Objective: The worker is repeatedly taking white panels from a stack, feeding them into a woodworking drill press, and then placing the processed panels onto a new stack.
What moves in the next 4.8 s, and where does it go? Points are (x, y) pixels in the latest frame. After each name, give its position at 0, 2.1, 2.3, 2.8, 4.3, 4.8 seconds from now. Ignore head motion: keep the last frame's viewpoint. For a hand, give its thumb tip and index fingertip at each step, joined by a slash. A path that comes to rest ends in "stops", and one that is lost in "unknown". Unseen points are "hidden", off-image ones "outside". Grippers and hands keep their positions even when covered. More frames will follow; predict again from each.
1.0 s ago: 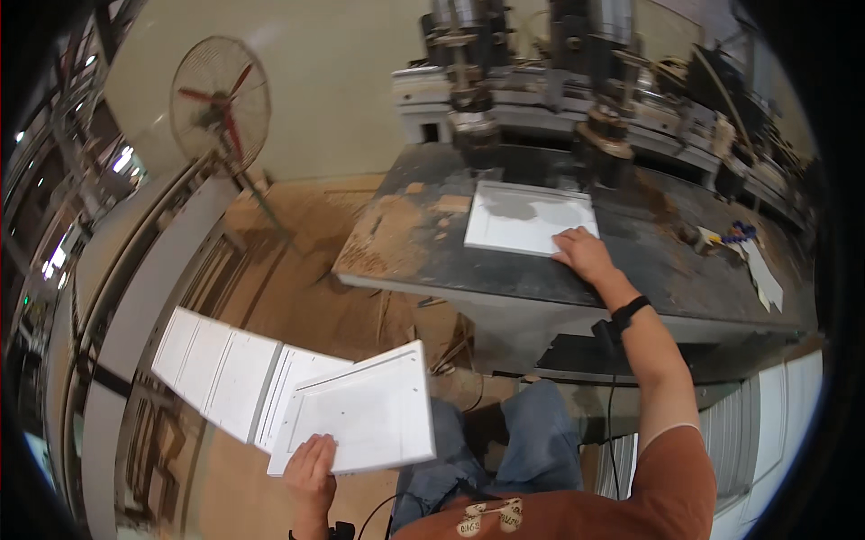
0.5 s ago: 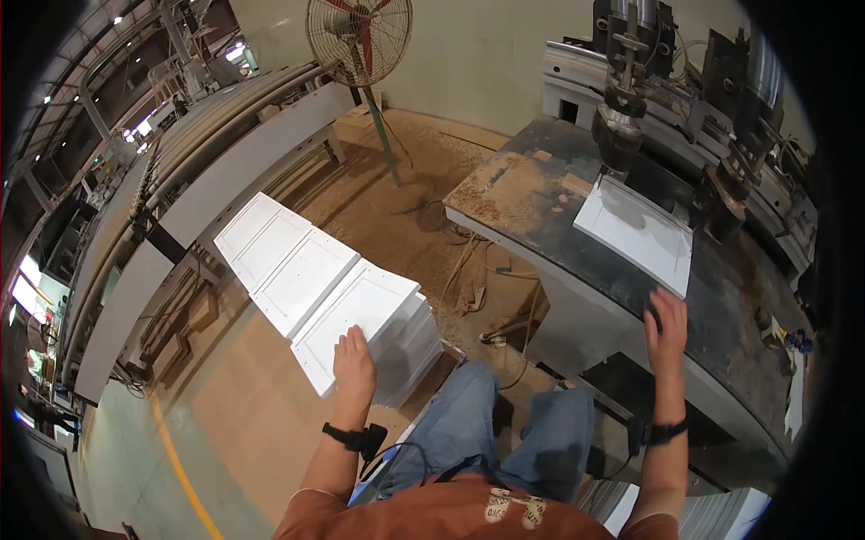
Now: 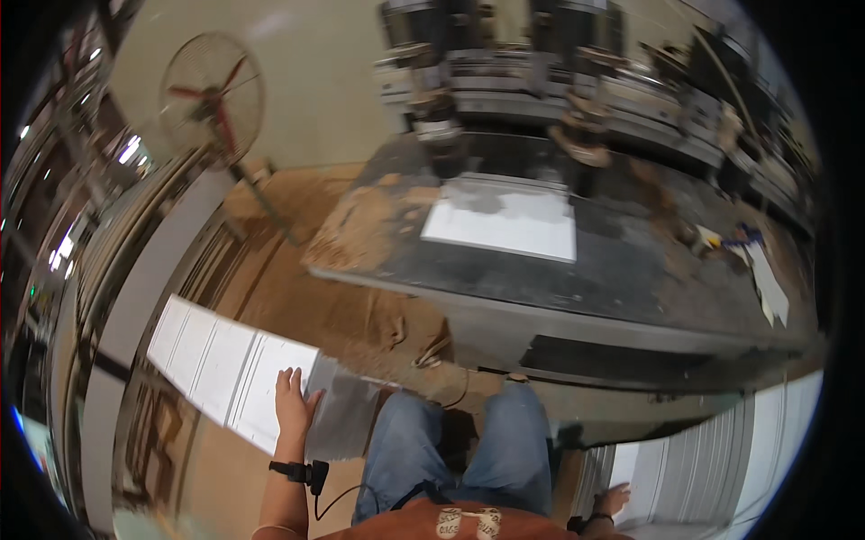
white cabinet door panel: (503, 220) (295, 381) (307, 387) (296, 395) hidden hidden
left hand: (319, 393)/(298, 371) (288, 422)/(257, 410) (246, 449)/(246, 447) (248, 441)/(268, 423) (615, 497)/(608, 501) (583, 517)/(572, 520)
right hand: (598, 499)/(630, 484) (338, 341)/(347, 321) (330, 346)/(339, 333) (318, 336)/(323, 354) outside outside

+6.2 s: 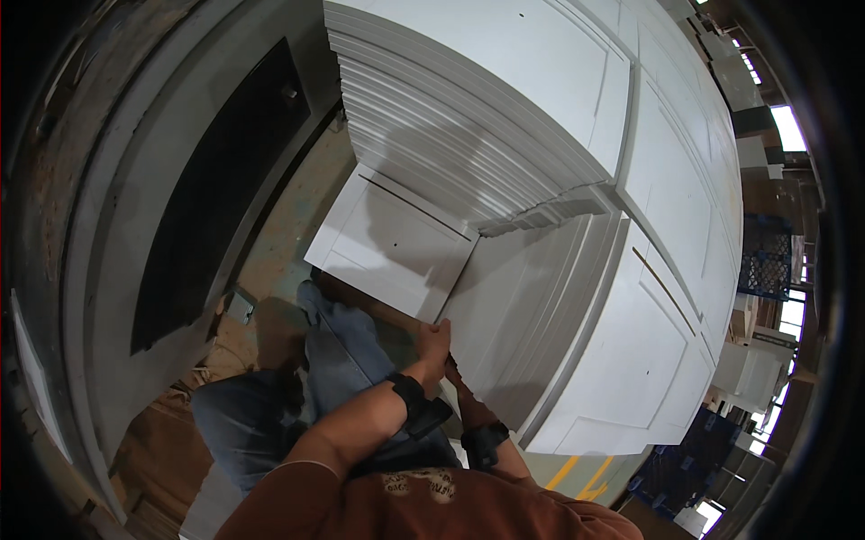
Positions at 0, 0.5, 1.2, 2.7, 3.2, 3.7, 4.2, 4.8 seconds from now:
white cabinet door panel: (37, 378) (37, 378) (37, 378) (37, 378) (37, 378) (53, 408) outside outside
stack of white door panels: (578, 344) (577, 339) (566, 345) (392, 190) stops
white cabinet door panel: hidden hidden hidden hidden (379, 135) (57, 336) (52, 286) (48, 295)
left hand: (447, 320)/(440, 329) (446, 322)/(437, 330) (444, 319)/(439, 325) (294, 263)/(300, 259) (72, 415)/(60, 402) (85, 411)/(66, 400) outside outside
right hand: (469, 348)/(451, 339) (486, 373)/(469, 366) (528, 394)/(513, 387) (572, 294)/(576, 279) (474, 255)/(476, 217) (71, 413)/(49, 418) (58, 324)/(45, 311) (48, 309)/(30, 298)

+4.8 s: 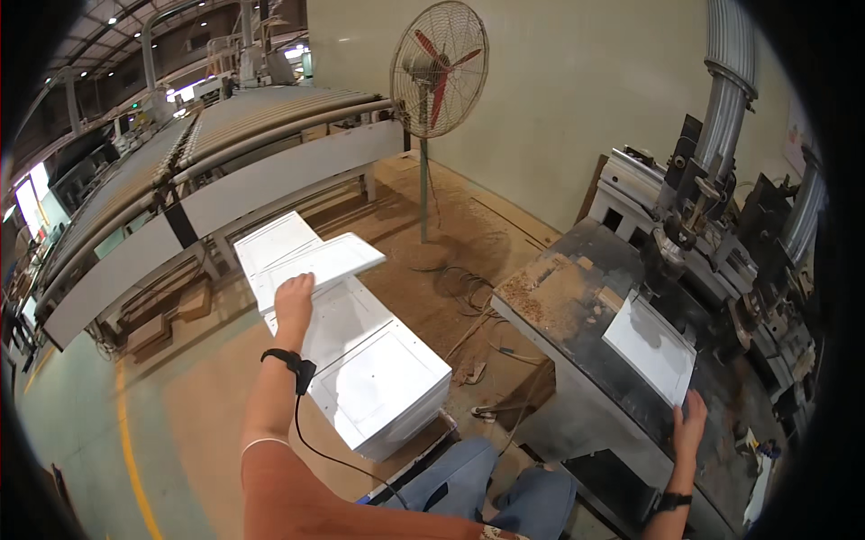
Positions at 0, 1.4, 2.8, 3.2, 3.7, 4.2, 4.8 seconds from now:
white cabinet door panel: (651, 347) (645, 349) (311, 280) (305, 284) (327, 294) (327, 294) hidden
white cabinet door panel: hidden outside (650, 343) (652, 350) (652, 350) (618, 398) (326, 283)
white cabinet door panel: hidden hidden hidden hidden outside (673, 393) (651, 342)
left hand: (305, 290)/(310, 277) (342, 277)/(316, 268) (280, 304)/(287, 291) (300, 313)/(285, 301) (601, 386)/(612, 361) (588, 424)/(602, 404) (300, 308)/(311, 294)
right hand: (679, 411)/(691, 393) outside (648, 388)/(657, 365) (691, 518)/(722, 501) outside (676, 430)/(681, 413) (655, 388)/(662, 371)

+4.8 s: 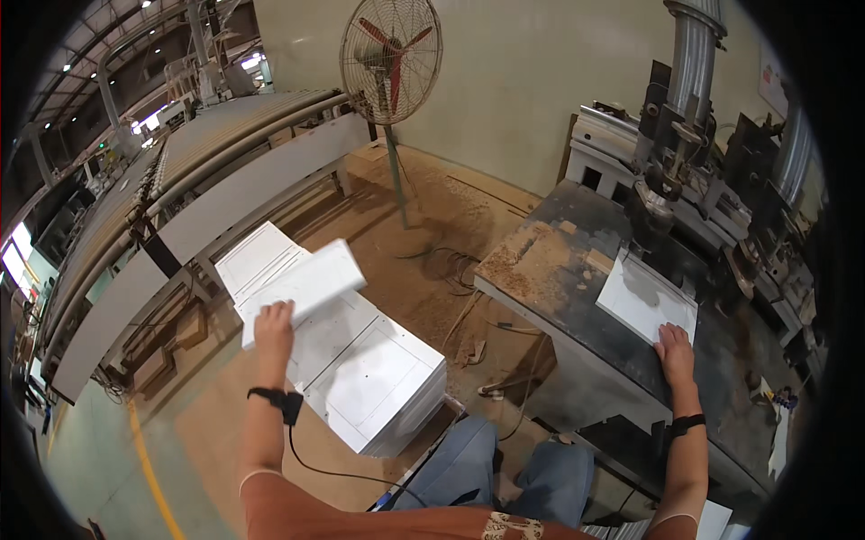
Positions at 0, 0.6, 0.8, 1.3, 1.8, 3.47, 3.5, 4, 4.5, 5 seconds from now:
white cabinet door panel: (649, 300) (648, 310) (648, 310) (630, 324) (388, 351) (310, 302) (310, 302) hidden hidden hidden
white cabinet door panel: outside outside outside (708, 401) (652, 302) (617, 388) (602, 395) (289, 287) (280, 287) (303, 298)
white cabinet door panel: hidden hidden hidden outside hidden (671, 350) (665, 342) (647, 302) (649, 309) (649, 309)
left hand: (283, 320)/(291, 303) (333, 310)/(320, 279) (522, 378)/(536, 342) (616, 387)/(625, 347) (327, 376)/(343, 362) (554, 394)/(571, 387) (534, 399)/(551, 395) (267, 311)/(273, 294) (277, 321)/(272, 293) (612, 337)/(621, 315)
right hand: (659, 348)/(665, 329) outside outside (706, 455)/(710, 435) (660, 352)/(665, 334) (682, 398)/(684, 378) (675, 383)/(678, 365) (658, 349)/(667, 330) outside/(700, 533) outside

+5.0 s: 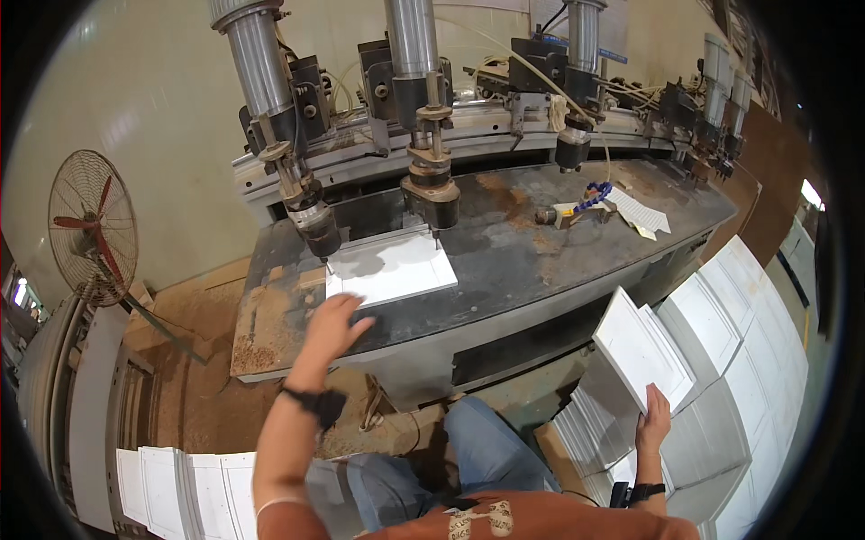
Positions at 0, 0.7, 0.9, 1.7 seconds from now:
white cabinet door panel: (389, 267) (360, 437) (282, 503) (163, 492)
white cabinet door panel: (635, 351) (401, 272) (392, 265) (404, 262)
left hand: (367, 325)/(359, 303) (336, 480)/(341, 465) outside/(276, 533) (185, 506)/(173, 501)
right hand: (647, 414)/(650, 389) (445, 300)/(439, 278) (433, 291)/(427, 271) (647, 372)/(667, 355)

